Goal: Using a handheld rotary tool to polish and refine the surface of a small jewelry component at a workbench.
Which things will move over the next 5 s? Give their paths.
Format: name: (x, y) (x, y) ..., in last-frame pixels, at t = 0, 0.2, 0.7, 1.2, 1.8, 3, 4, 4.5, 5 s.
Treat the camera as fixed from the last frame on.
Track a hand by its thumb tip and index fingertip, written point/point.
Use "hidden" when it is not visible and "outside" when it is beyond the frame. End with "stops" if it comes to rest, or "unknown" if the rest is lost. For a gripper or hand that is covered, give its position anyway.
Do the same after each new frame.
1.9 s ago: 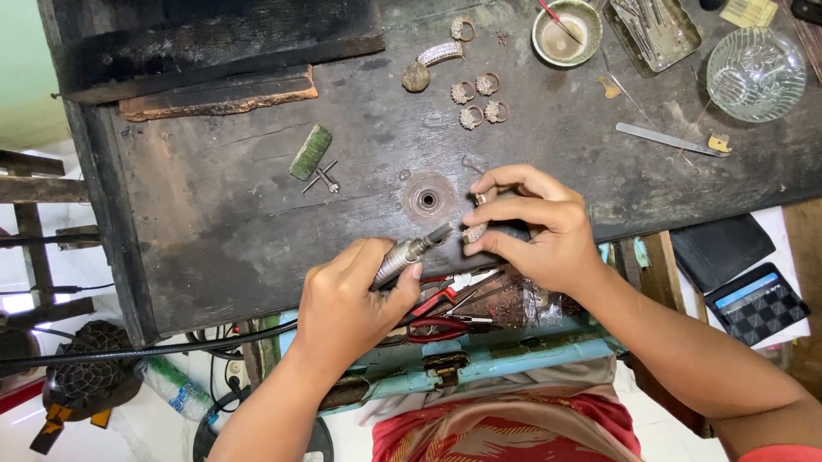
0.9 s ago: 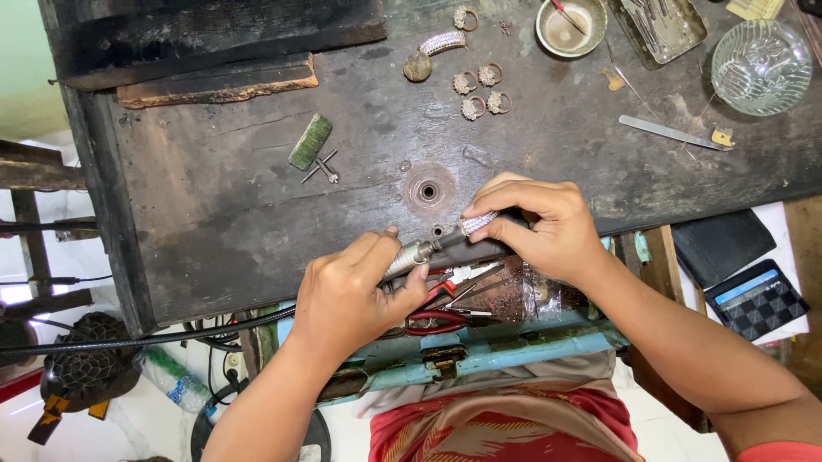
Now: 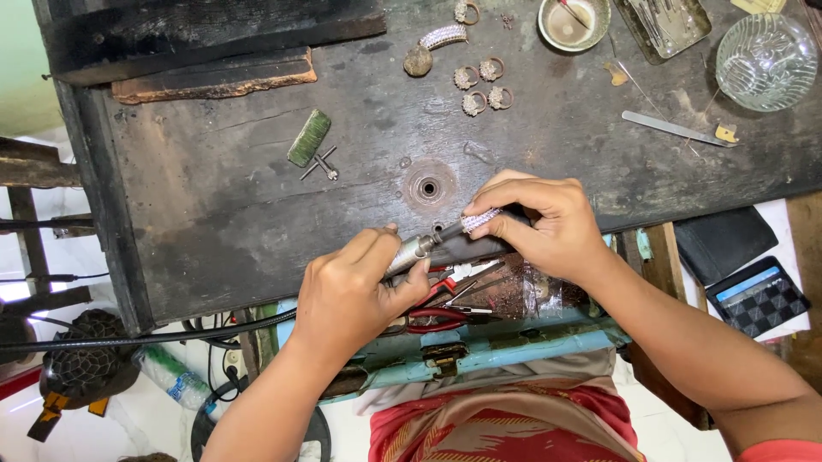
silver rotary tool handpiece: (406, 254) (407, 255) (407, 256) (392, 243) (392, 221) (399, 228) stops
gem-studded curved jewelry band: (480, 219) (480, 219) (482, 219) (481, 218) (498, 210) (436, 254) (444, 244) (444, 247) (458, 241)
left hand: (424, 259)/(399, 257) (424, 260)/(399, 257) (424, 259)/(400, 257) (410, 246)/(391, 249) (385, 242)/(384, 215) (390, 250)/(375, 205) (18, 346)/(13, 331) unknown
right hand: (468, 225)/(470, 215) (468, 224)/(471, 215) (469, 223)/(471, 214) (470, 221)/(472, 212) (481, 213)/(489, 199) (428, 259)/(423, 247) (432, 254)/(426, 240) (430, 257)/(427, 243) (448, 250)/(445, 236)

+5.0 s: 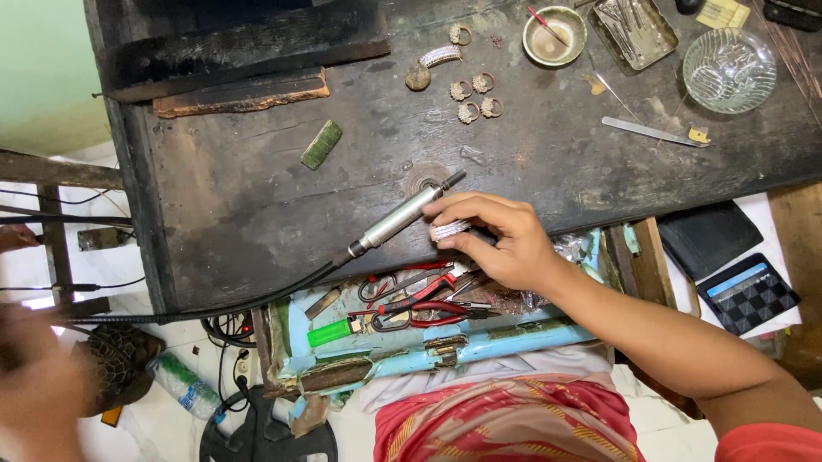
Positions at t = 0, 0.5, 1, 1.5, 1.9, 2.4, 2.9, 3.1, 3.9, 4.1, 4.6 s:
silver rotary tool handpiece: (398, 219) (396, 197) (407, 236) stops
gem-studded curved jewelry band: (450, 230) (494, 197) (480, 204) stops
left hand: (109, 289)/(92, 278) (405, 211)/(393, 186) (427, 249)/(402, 237) (434, 251)/(408, 235) (434, 250)/(409, 235) (434, 251)/(410, 236) (433, 248)/(409, 236) (433, 249)/(410, 237) (434, 252)/(411, 238) (428, 246)/(405, 234) (430, 246)/(406, 235)
right hand: (441, 238)/(438, 225) (482, 206)/(487, 190) (469, 211)/(469, 195) (468, 216)/(469, 205) (467, 218)/(467, 205) (468, 217)/(465, 205) (469, 217)/(467, 206) (467, 218)/(466, 207) (467, 220)/(467, 210) (466, 217)/(468, 207) (464, 212)/(470, 202)

